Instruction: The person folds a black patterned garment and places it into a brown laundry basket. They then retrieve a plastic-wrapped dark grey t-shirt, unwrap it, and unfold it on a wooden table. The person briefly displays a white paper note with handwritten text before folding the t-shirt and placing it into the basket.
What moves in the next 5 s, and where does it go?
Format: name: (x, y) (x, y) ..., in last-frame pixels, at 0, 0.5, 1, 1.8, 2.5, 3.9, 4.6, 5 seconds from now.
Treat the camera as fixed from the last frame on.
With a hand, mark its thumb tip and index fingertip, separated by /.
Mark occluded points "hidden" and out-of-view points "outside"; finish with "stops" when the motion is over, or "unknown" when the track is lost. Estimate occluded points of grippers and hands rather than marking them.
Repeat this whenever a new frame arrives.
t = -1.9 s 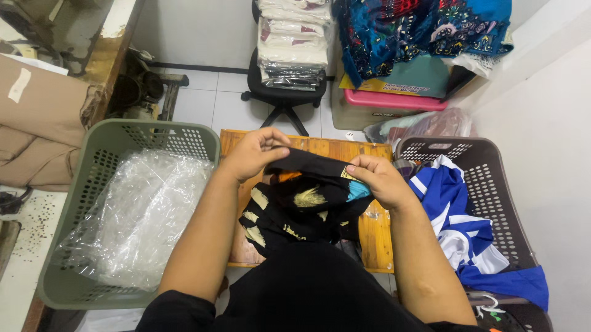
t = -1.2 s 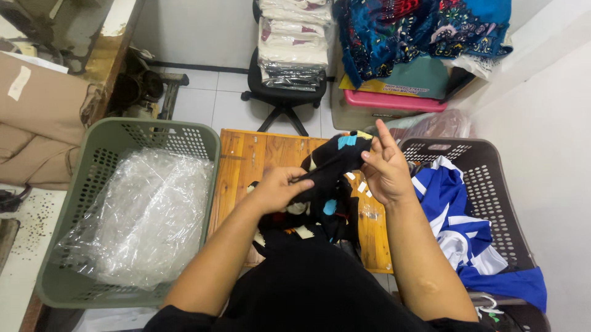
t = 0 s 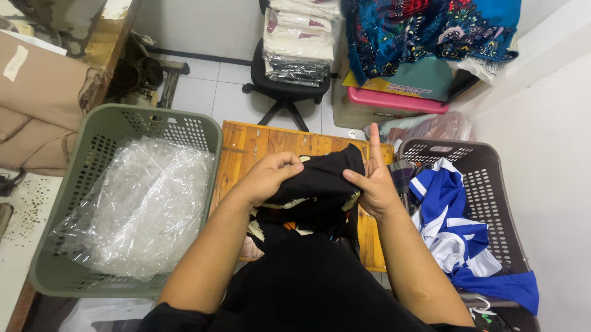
black patterned garment: (314, 189) (322, 189) (322, 187) (325, 189) (301, 187) (313, 187) (313, 179) (319, 191)
left hand: (299, 166)/(300, 170) (312, 199)/(312, 163) (307, 174)/(310, 180) (310, 197)/(310, 198) (302, 186)/(300, 146) (297, 192)/(300, 150) (299, 179)/(289, 139) (315, 196)/(316, 168)
right hand: (343, 171)/(372, 127) (347, 187)/(375, 134) (353, 178)/(381, 126) (363, 162)/(390, 123) (316, 177)/(326, 179) (349, 172)/(355, 155) (357, 152)/(359, 145) (348, 149)/(348, 140)

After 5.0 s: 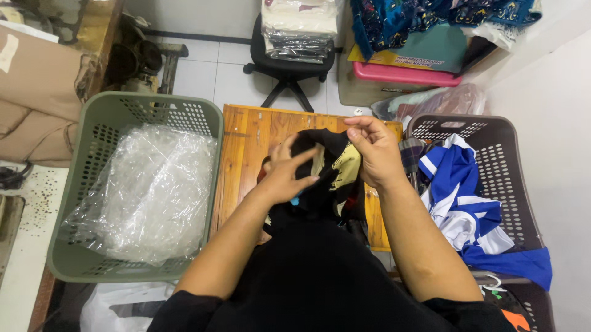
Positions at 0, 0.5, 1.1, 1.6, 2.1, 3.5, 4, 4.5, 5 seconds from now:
black patterned garment: (321, 175) (325, 167) (311, 180) (309, 181) (325, 176) (351, 167) (338, 178) (344, 179) (343, 179)
left hand: (317, 180)/(318, 151) (325, 183)/(322, 174) (311, 151)/(319, 152) (302, 142)/(311, 145) (308, 143)/(311, 123) (331, 144)/(332, 142) (332, 143)/(332, 147) stops
right hand: (351, 130)/(350, 120) (372, 122)/(373, 113) (325, 171)/(328, 163) (315, 179)/(324, 145) (364, 140)/(360, 138) (368, 143)/(383, 110) (356, 156)/(355, 155) (364, 150)/(363, 148) (366, 150)/(364, 149)

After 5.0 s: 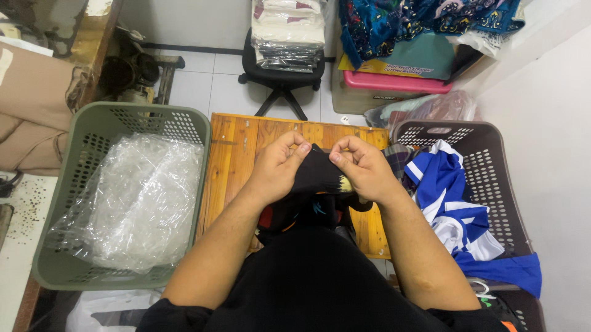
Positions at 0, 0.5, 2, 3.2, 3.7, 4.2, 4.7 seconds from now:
black patterned garment: (314, 184) (314, 189) (316, 185) (320, 182) (327, 209) (373, 206) (464, 270)
left hand: (304, 145)/(306, 152) (317, 195)/(312, 157) (320, 184)/(306, 167) (283, 129)/(310, 131) (340, 170)/(326, 182) unknown
right hand: (337, 155)/(335, 154) (343, 161)/(340, 168) (334, 153)/(336, 153) (342, 172)/(348, 161) (329, 200)/(340, 183) (365, 226)/(392, 202) (509, 291)/(510, 289)

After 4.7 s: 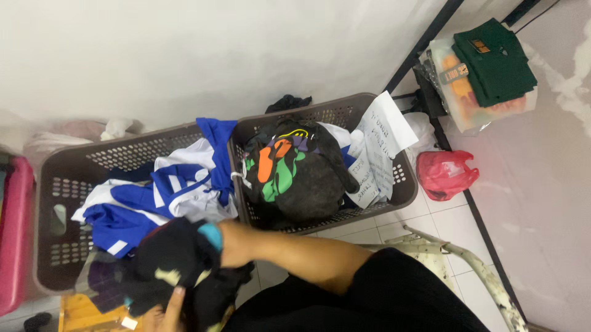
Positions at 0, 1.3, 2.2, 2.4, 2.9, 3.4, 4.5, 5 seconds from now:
black patterned garment: (180, 272) (298, 142) (307, 151) (300, 145) hidden hidden hidden hidden
left hand: (183, 290)/(186, 279) (203, 271)/(208, 275) outside outside outside outside outside outside
right hand: (148, 323)/(151, 309) (265, 165)/(263, 137) (274, 163)/(275, 141) (278, 153)/(276, 135) (184, 275)/(164, 270) outside unknown

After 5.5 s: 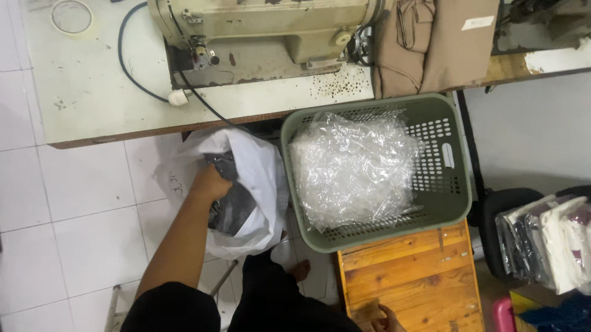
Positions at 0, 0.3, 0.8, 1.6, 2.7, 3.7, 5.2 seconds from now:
plastic-wrapped dark grey t-shirt: (227, 196) (202, 183) (206, 205) outside outside outside outside
left hand: (228, 183)/(223, 176) (206, 182)/(198, 169) (204, 194)/(200, 182) outside/(513, 322) outside outside outside
right hand: (374, 321)/(381, 306) (369, 321)/(375, 305) (366, 320)/(372, 305) outside/(439, 330) outside outside outside

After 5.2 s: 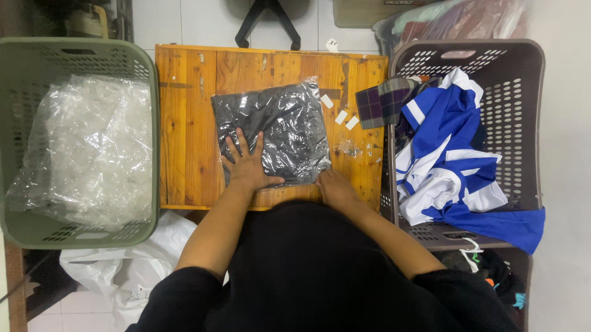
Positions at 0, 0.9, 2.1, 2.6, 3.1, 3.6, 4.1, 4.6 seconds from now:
plastic-wrapped dark grey t-shirt: (272, 136) (270, 134) (266, 134) (263, 130) stops
left hand: (284, 183)/(260, 134) (305, 177)/(303, 171) (299, 178)/(296, 175) (297, 181)/(290, 178) (295, 184)/(289, 179) (293, 184)/(289, 182) (293, 184)/(288, 182) (289, 179)/(286, 178)
right hand: (316, 186)/(322, 184) (311, 180)/(312, 174) (300, 168)/(303, 168) (295, 173)/(301, 170) (295, 175)/(300, 172) (292, 173)/(300, 170) (292, 170)/(301, 169) (291, 189)/(289, 178)

